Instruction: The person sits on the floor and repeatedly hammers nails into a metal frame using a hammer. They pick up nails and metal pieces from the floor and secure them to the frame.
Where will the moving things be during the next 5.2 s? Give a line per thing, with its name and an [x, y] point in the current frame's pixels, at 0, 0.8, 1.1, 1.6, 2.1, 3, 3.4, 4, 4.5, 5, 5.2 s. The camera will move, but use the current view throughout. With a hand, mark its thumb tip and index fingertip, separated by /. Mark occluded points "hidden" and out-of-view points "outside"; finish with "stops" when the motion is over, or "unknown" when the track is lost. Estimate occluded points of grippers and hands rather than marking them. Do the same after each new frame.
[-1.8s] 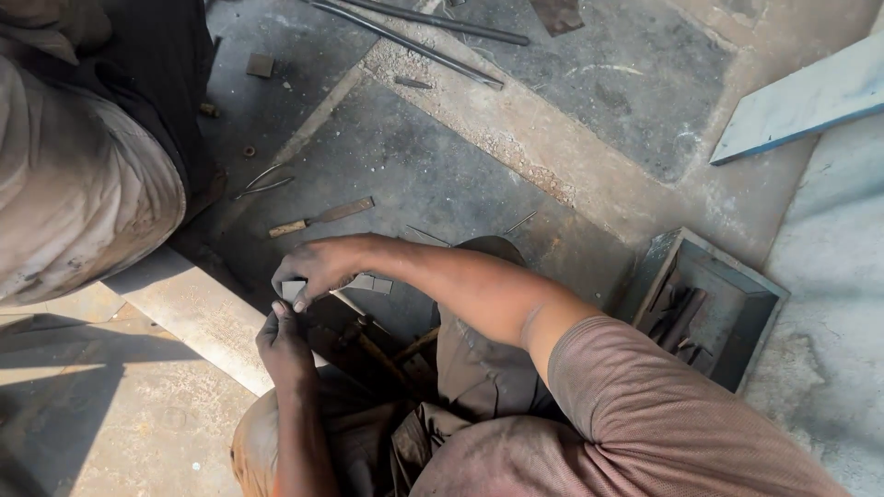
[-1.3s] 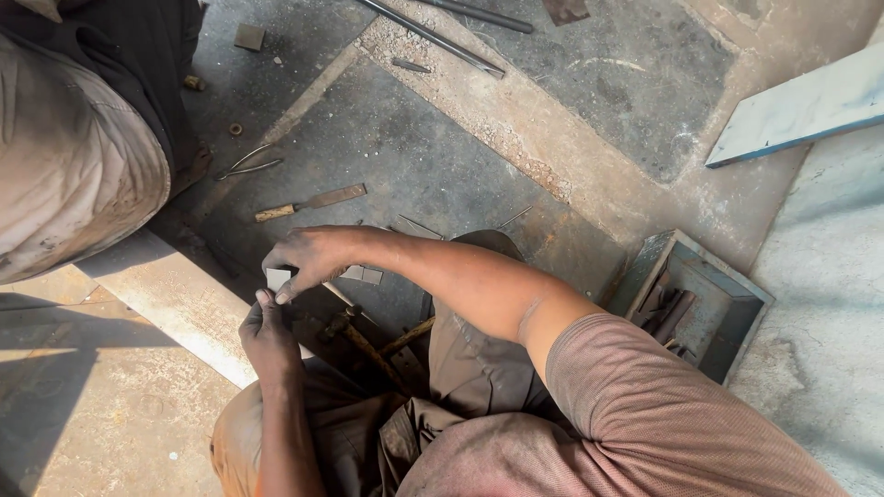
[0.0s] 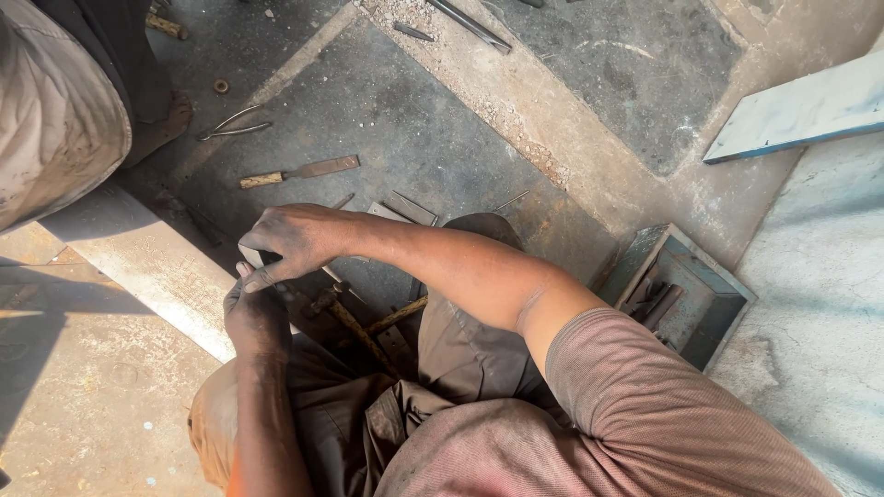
small flat metal strip: [253, 260] [254, 255] [249, 252] [248, 247] [239, 237] [237, 213] [240, 214] [242, 211] [260, 208] [259, 219] [264, 226]
left hand: [237, 262]/[274, 275] [245, 262]/[279, 276] [243, 258]/[276, 272] [236, 251]/[270, 264] [238, 245]/[266, 258] [227, 221]/[262, 245] [238, 233]/[267, 238] [251, 220]/[272, 228] [305, 236]/[280, 236] [302, 248]/[276, 250] [305, 252]/[283, 253]
right hand: [249, 299]/[286, 263] [253, 287]/[277, 263] [247, 283]/[274, 257] [245, 277]/[269, 250] [238, 267]/[250, 242] [232, 235]/[254, 215] [229, 229]/[255, 220] [243, 219]/[267, 207] [254, 191]/[275, 190] [242, 209]/[270, 209] [239, 212]/[269, 211]

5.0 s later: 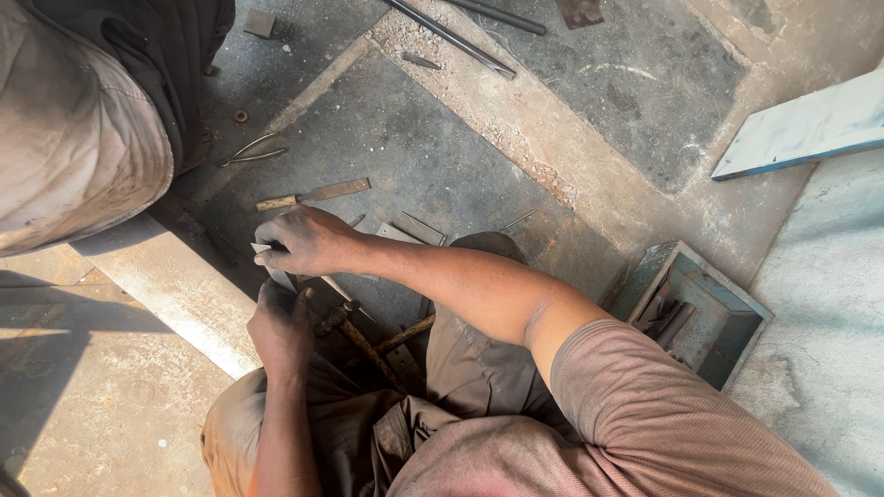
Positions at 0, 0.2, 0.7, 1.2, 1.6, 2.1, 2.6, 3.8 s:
small flat metal strip: [274, 268] [277, 275] [280, 278] [270, 280] [267, 280] [236, 260] [242, 278] [222, 331]
left hand: [310, 290]/[288, 292] [312, 294]/[294, 295] [315, 299]/[303, 282] [316, 296]/[298, 271] [321, 305]/[298, 270] [297, 295]/[245, 264] [296, 303]/[265, 272] [234, 344]/[213, 351]
right hand: [259, 262]/[282, 259] [256, 266]/[281, 262] [256, 264]/[282, 259] [232, 289]/[251, 254] [225, 281]/[252, 254] [232, 283]/[214, 248] [219, 288]/[206, 258] [238, 332]/[224, 330]

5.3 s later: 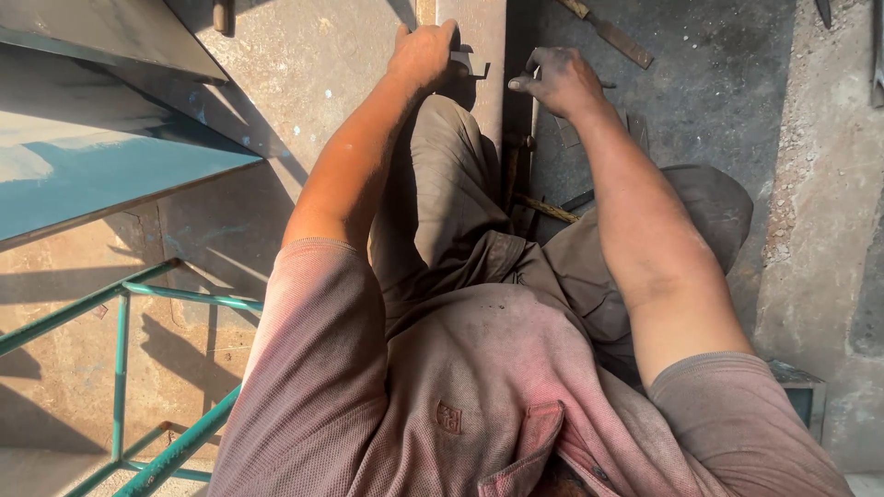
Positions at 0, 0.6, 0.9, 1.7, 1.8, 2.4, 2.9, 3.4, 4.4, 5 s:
small flat metal strip: [461, 61] [477, 60] [470, 61] [489, 53] [489, 54] [488, 53] [489, 55] [488, 57] [492, 50] [493, 49]
ball-peen hammer with patterned yellow handle: [512, 173] [512, 173] [512, 173] [519, 166] [526, 178] [581, 111] [606, 95] [643, 91] [658, 90] [622, 106]
left hand: [470, 63]/[453, 27] [472, 67]/outside [468, 52]/[409, 25] [488, 50]/[422, 22] [488, 52]/[427, 30] [482, 51]/[440, 34] [479, 52]/[451, 44] [475, 51]/[444, 35] [448, 18]/[446, 26] [487, 43]/[430, 19]
right hand: [506, 85]/[531, 62] [562, 145]/[579, 128] [523, 181]/[541, 181] [520, 189]/[529, 180] [516, 182]/[531, 173] [555, 156]/[571, 140] [566, 141]/[582, 127] [592, 121]/[608, 108] [587, 127]/[612, 114] [568, 128]/[575, 131]

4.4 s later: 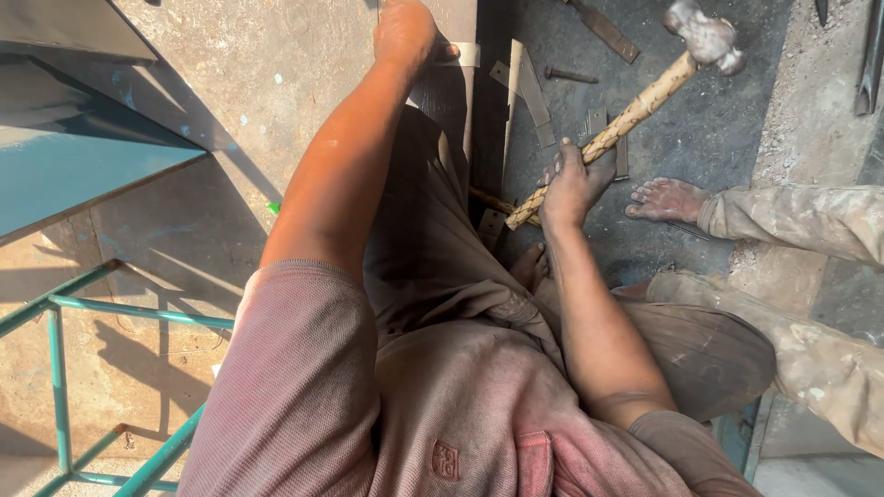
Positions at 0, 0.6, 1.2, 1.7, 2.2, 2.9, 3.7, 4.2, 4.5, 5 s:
small flat metal strip: [463, 54] [462, 51] [464, 50] [468, 51] [466, 48] [477, 39] [482, 87] [478, 61] [462, 49] [452, 50]
ball-peen hammer with patterned yellow handle: [633, 116] [594, 128] [516, 130] [520, 134] [515, 125] [515, 210] [517, 229] stops
left hand: [414, 17]/[413, 22] [457, 45]/[394, 13] [461, 42]/[395, 13] [461, 46]/[398, 13] [456, 37]/[398, 14] [482, 31]/outside [472, 27]/[449, 13] [457, 15]/[440, 10] [452, 8]/[438, 10] outside
right hand: [559, 148]/[584, 135] [540, 147]/[546, 150] [501, 164]/[508, 160] [500, 175]/[511, 170] [488, 161]/[481, 167] [502, 170]/[498, 170] [490, 125]/[499, 115] [469, 106]/[486, 81] [440, 135]/[445, 120] [446, 148]/[453, 137]

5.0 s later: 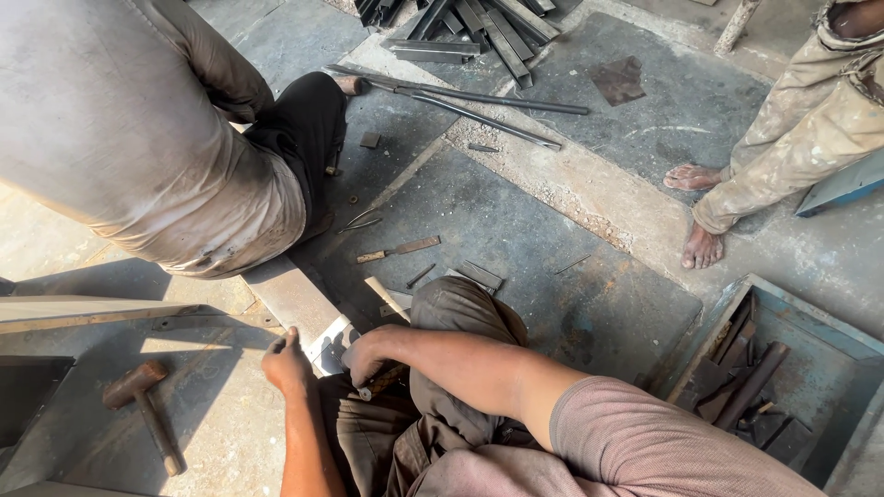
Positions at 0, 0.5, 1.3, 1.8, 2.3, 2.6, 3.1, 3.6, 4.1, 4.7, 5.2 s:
small flat metal strip: [326, 340] [326, 340] [326, 340] [340, 330] stops
ball-peen hammer with patterned yellow handle: [384, 380] [384, 380] [384, 380] [384, 380] [404, 380] [345, 329] [287, 323] [285, 315] [316, 321] [366, 316] [357, 321]
left hand: [291, 328]/[291, 335] [346, 446]/[351, 453] [251, 492]/[257, 493] [331, 327]/[297, 359] [339, 333]/[316, 355] [327, 347]/[321, 354] [340, 339]/[324, 360] [338, 339]/[326, 362] [336, 342]/[321, 364] [337, 337]/[320, 359] [337, 334]/[324, 355]
right hand: [363, 384]/[368, 375] [381, 376]/[381, 373] [415, 347]/[406, 318] [398, 346]/[423, 323] [416, 377]/[428, 372] [400, 332]/[397, 282] [373, 334]/[367, 304] [372, 326]/[360, 295] [389, 340]/[372, 310] [407, 301]/[406, 300] [402, 303]/[402, 304]

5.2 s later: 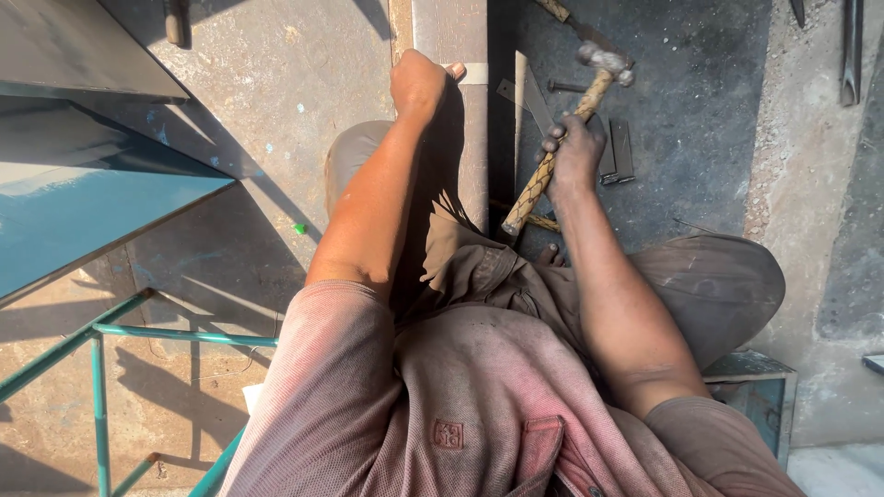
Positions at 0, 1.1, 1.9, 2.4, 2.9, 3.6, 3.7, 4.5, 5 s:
small flat metal strip: [471, 73] [476, 64] [486, 96] [478, 78] [473, 94] [461, 87] [462, 87] [462, 84] [475, 79]
ball-peen hammer with patterned yellow handle: [569, 134] [520, 208] [524, 203] [536, 216] [590, 117] [520, 119] [521, 121] [529, 135] [551, 193]
left hand: [461, 66]/[426, 72] [456, 57]/[460, 34] [493, 78]/[481, 75] [481, 63]/[475, 62] [461, 77]/[401, 62] [451, 84]/[414, 70] [452, 84]/[415, 69] [450, 87]/[412, 72] [441, 53]/[437, 45]
right hand: [566, 117]/[564, 117] [497, 172]/[495, 175] [508, 168]/[509, 175] [517, 192]/[517, 198] [559, 178]/[594, 132] [536, 167]/[554, 134] [537, 168]/[555, 136] [541, 182]/[557, 158] [527, 202]/[525, 207]

